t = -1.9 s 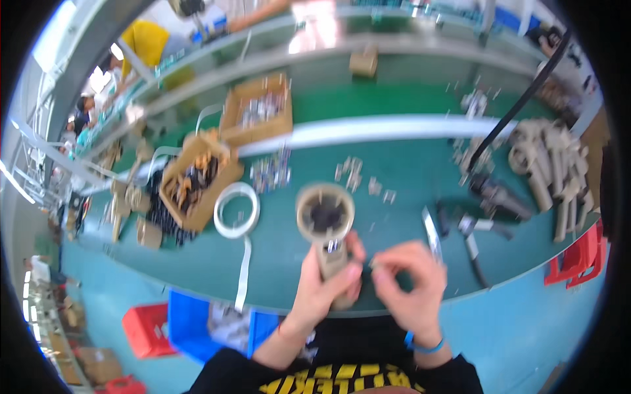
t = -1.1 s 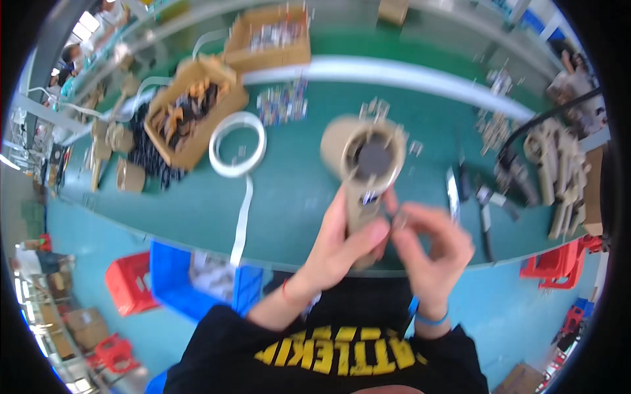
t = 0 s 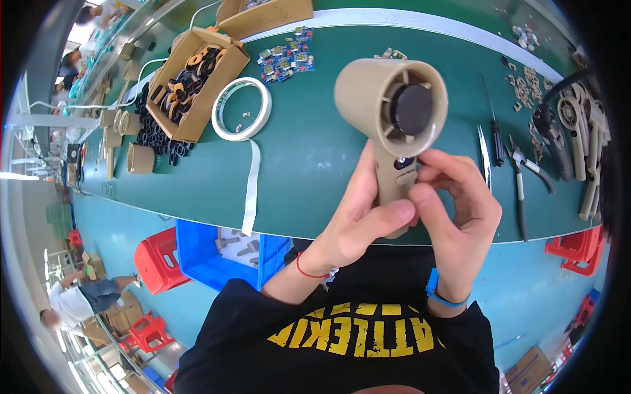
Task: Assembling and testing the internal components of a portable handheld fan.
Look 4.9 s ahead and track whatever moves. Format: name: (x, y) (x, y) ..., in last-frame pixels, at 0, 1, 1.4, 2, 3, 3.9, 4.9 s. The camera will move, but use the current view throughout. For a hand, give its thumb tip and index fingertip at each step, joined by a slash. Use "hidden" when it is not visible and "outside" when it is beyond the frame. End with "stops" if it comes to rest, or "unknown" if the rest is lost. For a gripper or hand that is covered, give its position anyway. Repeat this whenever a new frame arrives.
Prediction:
beige handheld fan: (396, 146) (406, 160) (409, 159) (455, 158) (449, 163) (443, 166) (431, 273)
left hand: (407, 211)/(402, 127) (412, 195)/(423, 147) (418, 213)/(430, 139) (407, 186)/(398, 128) (413, 198)/(398, 121) (417, 198)/(396, 120) (423, 273)/(443, 232)
right hand: (411, 195)/(424, 152) (408, 196)/(410, 168) (412, 201)/(414, 167) (457, 185)/(448, 148) (444, 192)/(442, 152) (450, 195)/(440, 154) (427, 293)/(422, 259)

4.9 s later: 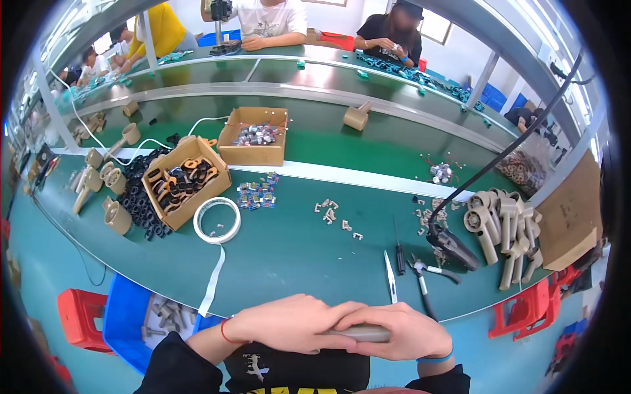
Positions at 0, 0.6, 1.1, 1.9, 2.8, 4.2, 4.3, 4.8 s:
beige handheld fan: (353, 335) (330, 371) (334, 352) (315, 320) (337, 329) (327, 345) stops
black electric screwdriver: (454, 247) (462, 232) (437, 216) (419, 273) (446, 303) (522, 310) (515, 312) (486, 310)
left hand: (347, 337)/(359, 310) (359, 356)/(365, 372) (347, 356)/(340, 374) (344, 314)/(350, 291) (361, 306)/(368, 307) (363, 355)/(364, 342) (359, 354)/(363, 341) (365, 357)/(361, 343)
right hand: (352, 347)/(343, 322) (458, 247)/(464, 227) (441, 201)/(442, 174) (471, 264)/(481, 221) (504, 310)/(508, 284) (573, 280)/(574, 271) (568, 281)/(568, 271) (539, 282)/(538, 264)

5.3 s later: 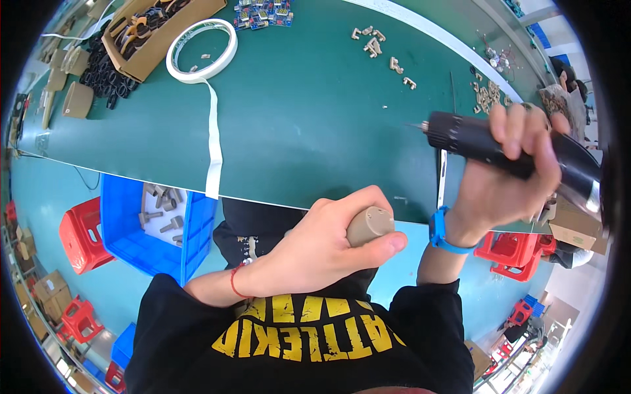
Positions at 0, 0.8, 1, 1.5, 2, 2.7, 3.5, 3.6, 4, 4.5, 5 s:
beige handheld fan: (355, 231) (338, 215) (342, 215) (352, 226) (350, 242) (349, 244) (373, 147) (419, 126) (479, 135) hidden (564, 203)
black electric screwdriver: (513, 150) (515, 197) (515, 204) (513, 217) (512, 238) (501, 227) (523, 147) (513, 172) stops
left hand: (395, 245)/(385, 230) (384, 211)/(393, 192) (389, 217)/(394, 204) (397, 230)/(400, 213) (395, 256)/(385, 241) (399, 255)/(386, 239) (235, 97)/(251, 74) (239, 237)/(224, 90) (421, 252)/(461, 252) (386, 207)/(412, 191) (375, 217)/(398, 204)
right hand: (547, 148)/(559, 117) (578, 206)/(583, 173) (574, 212)/(579, 180) (572, 235)/(577, 196) (574, 245)/(573, 217) (561, 243)/(561, 198) (512, 166)/(526, 162) (450, 202)/(449, 201) (499, 167)/(448, 128) (558, 325)/(567, 282) (564, 214)/(561, 195)

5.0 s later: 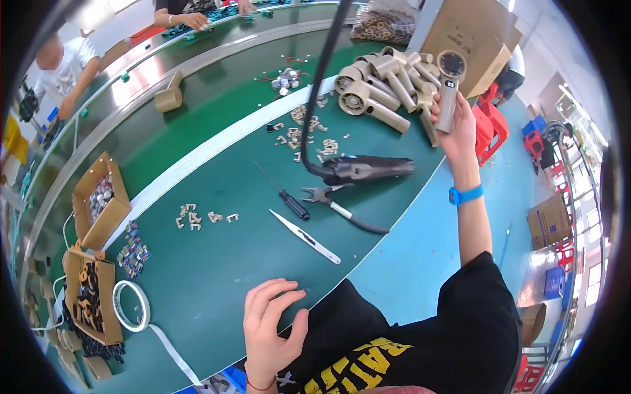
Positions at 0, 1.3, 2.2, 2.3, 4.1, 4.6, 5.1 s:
beige handheld fan with red-marked sticker: (171, 95) (171, 95) (180, 89) hidden hidden hidden (163, 46)
left hand: (300, 314)/(299, 299) (319, 308)/(317, 294) (274, 352)/(268, 312) (216, 378)/(229, 347) (136, 178)/(127, 138) unknown
right hand: (459, 93)/(441, 86) (463, 33)/(462, 24) (177, 104)/(176, 88) (170, 121)/(168, 104) unknown

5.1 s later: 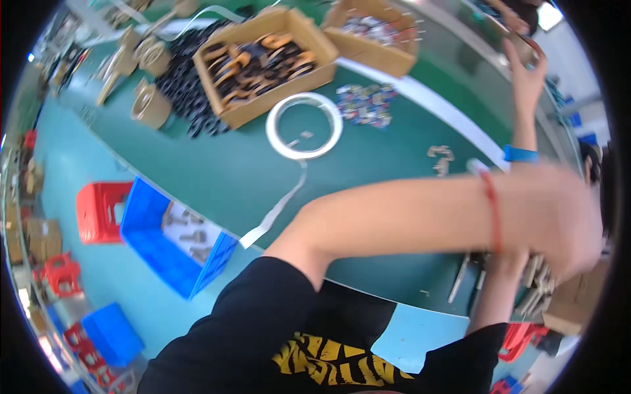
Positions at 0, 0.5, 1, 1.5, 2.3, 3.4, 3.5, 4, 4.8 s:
beige handheld fan with red-marked sticker: (522, 49) (580, 101) hidden hidden (597, 226) (596, 256) (596, 258) (590, 246) hidden
left hand: (558, 231)/(560, 214) (586, 125)/(567, 113) unknown

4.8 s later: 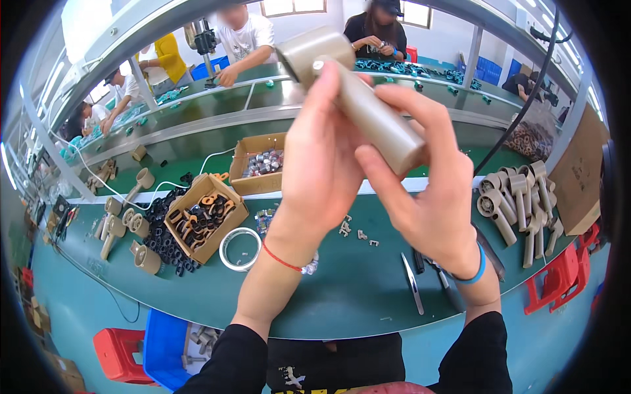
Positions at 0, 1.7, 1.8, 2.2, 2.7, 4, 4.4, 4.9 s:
black electric screwdriver: (490, 257) hidden (457, 328) (446, 330) (442, 332) (438, 311) (441, 300) (442, 295)
beige handheld fan with red-marked sticker: (347, 91) (348, 310) (349, 311) (344, 314) (337, 313) (327, 298) (328, 296) (332, 292)
left hand: (313, 68)/(367, 74) (384, 312)/(373, 304) (385, 311)/(373, 304) (383, 313)/(372, 309) (370, 308)/(367, 307) (362, 297)/(357, 289) (361, 295)/(361, 284) (366, 292)/(369, 282)

